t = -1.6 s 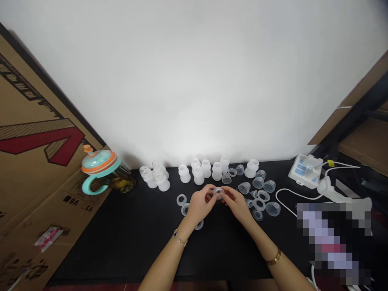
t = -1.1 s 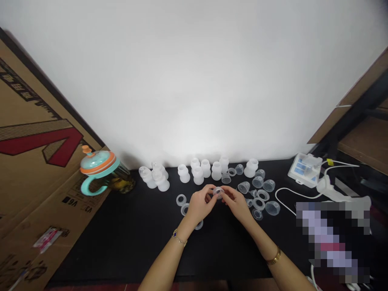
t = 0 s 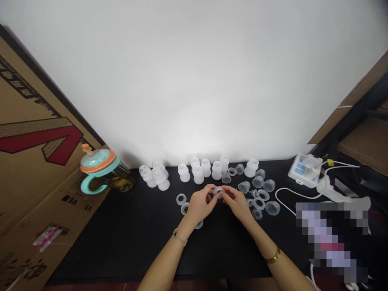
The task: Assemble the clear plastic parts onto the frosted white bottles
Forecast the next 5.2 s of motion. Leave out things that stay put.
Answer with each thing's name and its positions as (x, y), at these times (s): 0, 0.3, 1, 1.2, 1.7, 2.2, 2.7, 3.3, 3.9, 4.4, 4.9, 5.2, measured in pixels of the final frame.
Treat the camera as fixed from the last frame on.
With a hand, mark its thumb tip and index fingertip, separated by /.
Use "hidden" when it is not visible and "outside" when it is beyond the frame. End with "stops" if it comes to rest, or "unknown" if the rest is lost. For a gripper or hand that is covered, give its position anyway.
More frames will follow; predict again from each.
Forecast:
right hand: (221, 191)/(218, 189) (221, 191)/(218, 189) (221, 192)/(218, 189) (221, 191)/(218, 189) (222, 191)/(218, 188) (221, 191)/(218, 189) (222, 191)/(218, 189) (222, 191)/(218, 190) (221, 190)/(219, 184) (368, 227)/(361, 215) (340, 225)/(360, 217) (337, 228)/(359, 218)

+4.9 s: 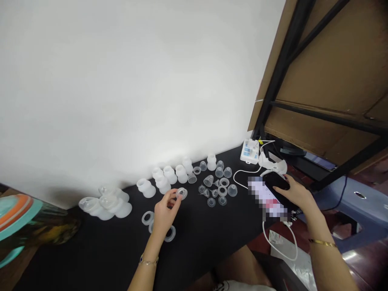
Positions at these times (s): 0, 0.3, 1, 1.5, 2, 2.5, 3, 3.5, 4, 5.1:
right hand: (275, 185)/(284, 175) (274, 187)/(284, 176) (271, 182)/(287, 172) (182, 194)/(179, 189) (183, 191)/(178, 192) (185, 191)/(180, 188) (185, 191)/(180, 190) (185, 192)/(179, 191) (185, 192)/(180, 192) (184, 191)/(181, 188)

